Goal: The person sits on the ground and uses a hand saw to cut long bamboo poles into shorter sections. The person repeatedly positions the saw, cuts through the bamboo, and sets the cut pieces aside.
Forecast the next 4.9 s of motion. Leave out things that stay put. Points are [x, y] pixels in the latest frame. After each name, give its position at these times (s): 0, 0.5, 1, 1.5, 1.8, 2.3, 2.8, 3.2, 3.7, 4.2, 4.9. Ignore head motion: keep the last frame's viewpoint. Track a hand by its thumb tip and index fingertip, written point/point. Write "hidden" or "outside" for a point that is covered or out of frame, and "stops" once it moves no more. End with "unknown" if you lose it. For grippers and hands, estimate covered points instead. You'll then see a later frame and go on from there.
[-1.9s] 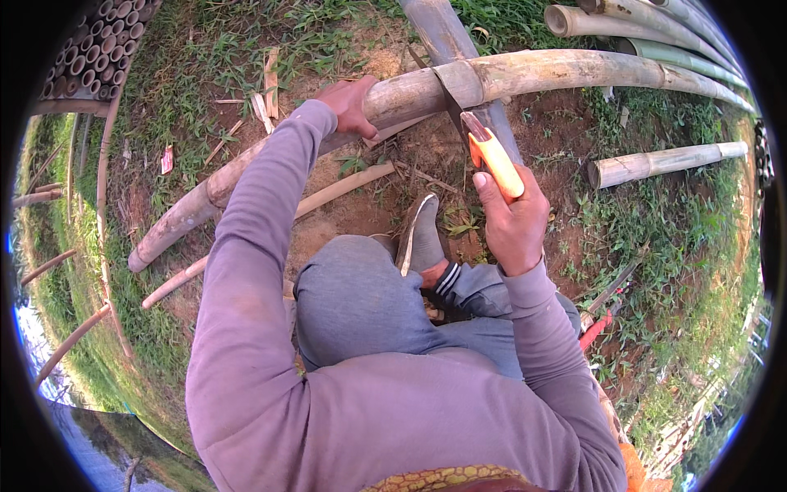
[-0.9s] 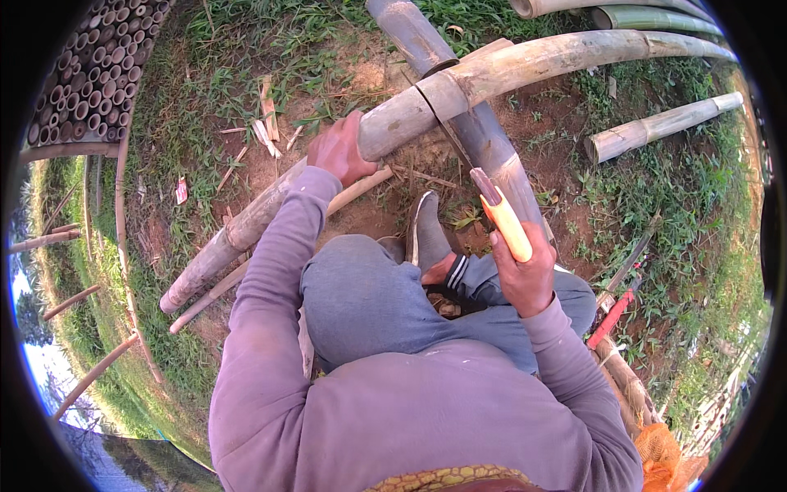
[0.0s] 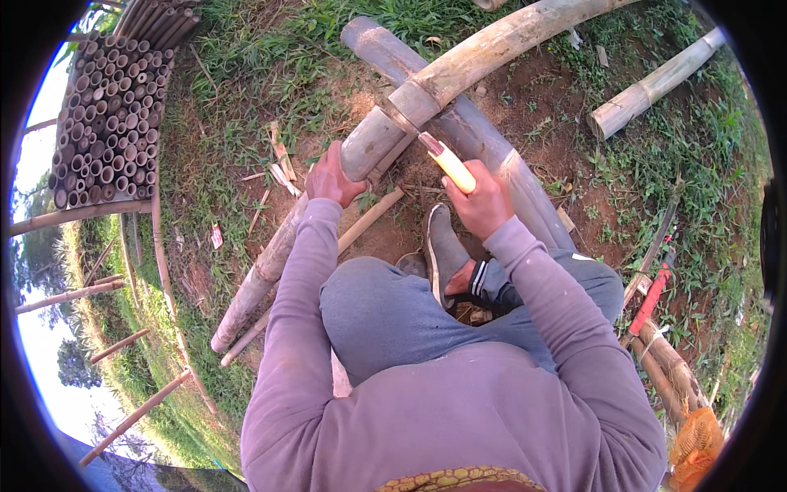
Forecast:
hand saw with orange handle: [437, 151] [465, 185] stops
short thick bamboo section: [285, 240] [293, 279] [296, 301] [309, 385] [363, 411] [386, 405] [378, 400] [358, 368] stops
long thick bamboo pole: [516, 34] [547, 22] [547, 22] [547, 22] [547, 22] [547, 22] [547, 22] [547, 22] [648, 19] [673, 31] [673, 31]
left hand: [363, 182]/[336, 140] [394, 247]/[366, 192] [273, 299]/[280, 287] [286, 412]/[288, 401] [346, 453]/[350, 446] [366, 388]/[380, 387] [360, 392]/[380, 395] [291, 289]/[293, 287] [503, 190]/[522, 134] [462, 189]/[467, 156] [458, 172]/[456, 138]
right hand: [442, 181]/[454, 171] [421, 180]/[425, 168] [450, 181]/[446, 174] [355, 219]/[368, 208] [440, 145]/[444, 141] [515, 181]/[519, 168] [507, 212]/[512, 203] [496, 232]/[502, 234] [500, 237]/[504, 233] [496, 238]/[501, 234] [493, 236]/[499, 233]

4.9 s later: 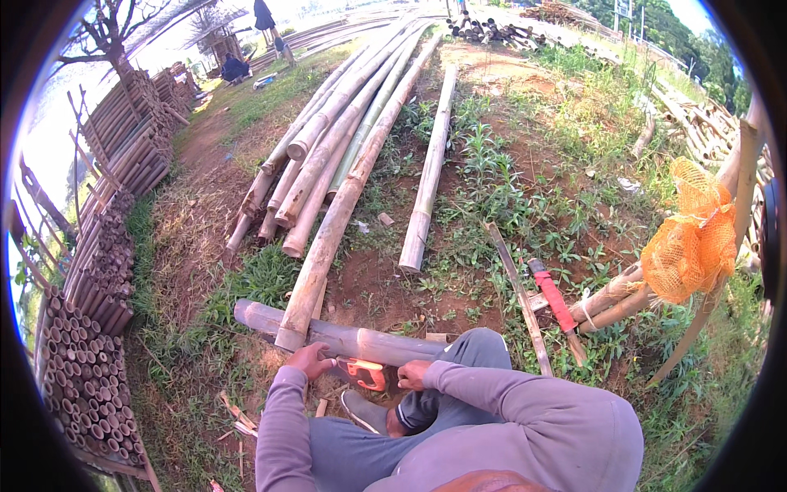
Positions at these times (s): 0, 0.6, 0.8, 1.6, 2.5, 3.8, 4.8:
long thick bamboo pole: [357, 178] [357, 178] [357, 178] [324, 216] [280, 316] [260, 421] [260, 421]
thin split bamboo strip: [321, 408] [321, 408] [321, 408] [321, 408] [321, 408] outside [281, 490]
left hand: [335, 363]/[324, 347] [336, 363]/[327, 345] [337, 361]/[327, 344] [308, 339]/[275, 314] [274, 461]/[246, 431] [286, 472]/[281, 477] [304, 454]/[290, 458]
right hand: [398, 386]/[404, 382] [402, 386]/[405, 381] [403, 386]/[406, 381] [408, 393]/[411, 387] [351, 287]/[361, 289] [384, 397]/[379, 388] [319, 402]/[300, 396]

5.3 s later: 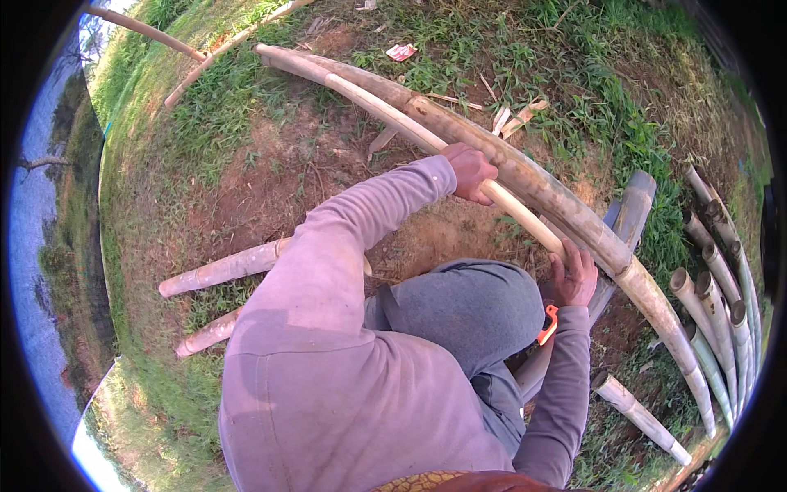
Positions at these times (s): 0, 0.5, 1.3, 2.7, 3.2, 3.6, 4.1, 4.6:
hand saw with orange handle: [548, 322] [548, 322] [554, 328] [592, 292] [587, 298] [603, 287] [602, 304] [607, 325]
long thick bamboo pole: [535, 184] [535, 184] [535, 184] [615, 252] [615, 252] [621, 260] [612, 248] [617, 256]
thin split bamboo strip: [418, 133] [494, 143] [511, 159] [542, 185] [545, 190] [540, 206] [503, 242] [503, 242]
left hand: [484, 204]/[479, 179] [545, 222]/[563, 180] [560, 209]/[566, 186] [567, 207]/[571, 189] [566, 206]/[570, 187] [551, 216]/[565, 201] [510, 184]/[542, 146] [526, 211]/[549, 177]
right hand: [550, 258]/[563, 240] [571, 219]/[584, 206] [530, 343]/[535, 345] [559, 309]/[584, 306] [557, 313]/[581, 310] [578, 301]/[598, 298] [571, 331]/[583, 330] [572, 348]/[586, 348]

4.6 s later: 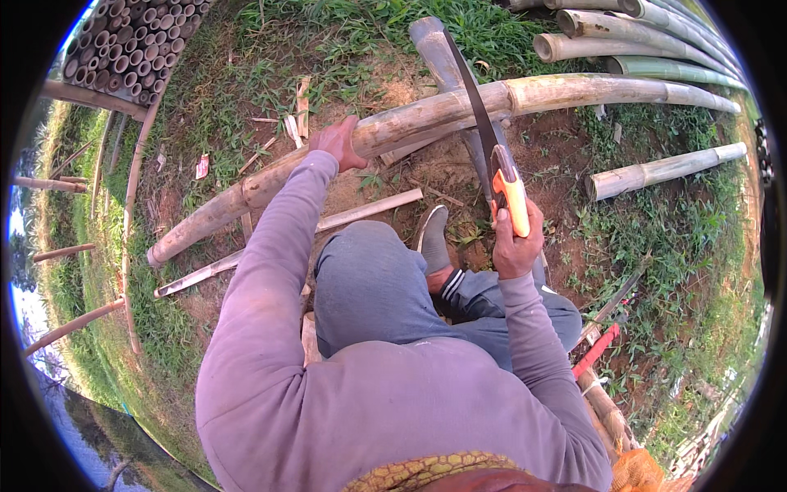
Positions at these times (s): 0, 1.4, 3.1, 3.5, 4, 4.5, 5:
hand saw with orange handle: [500, 164] [491, 163] [465, 114] [477, 198] [494, 242] [490, 243] [441, 112]
long thick bamboo pole: [449, 107] [450, 107] [429, 118] [417, 114] [418, 115] [414, 114] [456, 101]
right hand: [502, 212]/[517, 197] [492, 208]/[511, 182] [462, 158]/[479, 133] [478, 240]/[496, 215] [489, 293]/[512, 267] [488, 297]/[511, 268] [435, 150]/[455, 130]

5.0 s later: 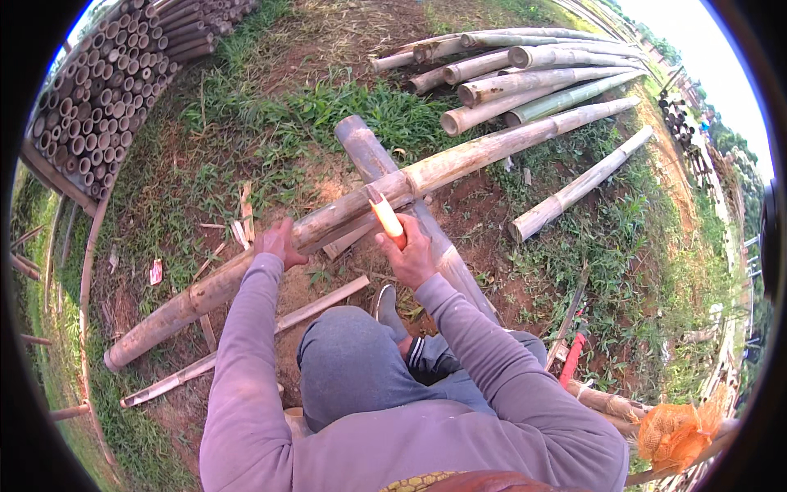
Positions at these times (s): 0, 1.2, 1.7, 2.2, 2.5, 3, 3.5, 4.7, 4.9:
hand saw with orange handle: [379, 203] [430, 275] [441, 299] [385, 211] [409, 245] [395, 219] [385, 195] [391, 212] [433, 302]
long thick bamboo pole: [387, 191] [382, 197] [369, 203] stops
left hand: [305, 263]/[288, 222] [307, 258]/[290, 226] [304, 262]/[287, 229] [328, 250]/[312, 208] [326, 250]/[312, 210] [329, 245]/[315, 206] [329, 245]/[314, 213] [328, 246]/[315, 206] [326, 248]/[310, 212]
right hand: [378, 236]/[392, 216] [435, 313]/[445, 304] [450, 338]/[456, 327] [387, 225]/[403, 204] [426, 274]/[437, 252] [402, 240]/[411, 221] [388, 206]/[395, 192] [393, 230]/[405, 210] [445, 337]/[457, 311]

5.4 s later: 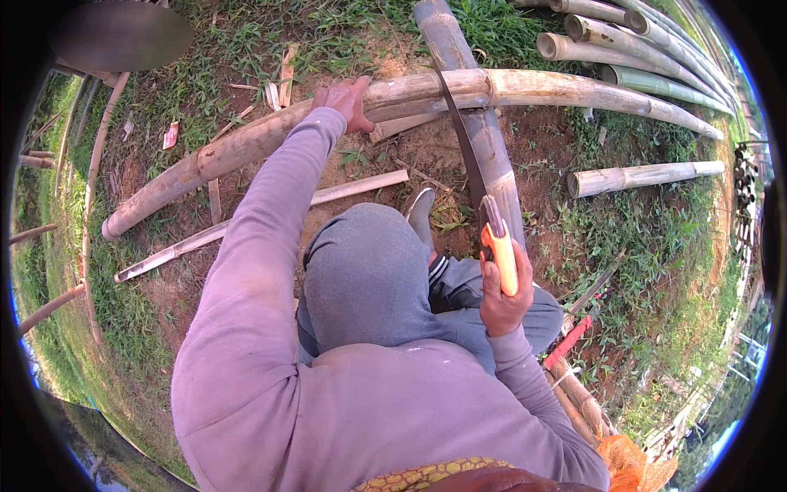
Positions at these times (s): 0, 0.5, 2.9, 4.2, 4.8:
hand saw with orange handle: [491, 215] [474, 116] [484, 138] stops
long thick bamboo pole: [428, 91] [462, 87] hidden hidden hidden
right hand: [484, 250]/[509, 226] [457, 147]/[489, 122] unknown

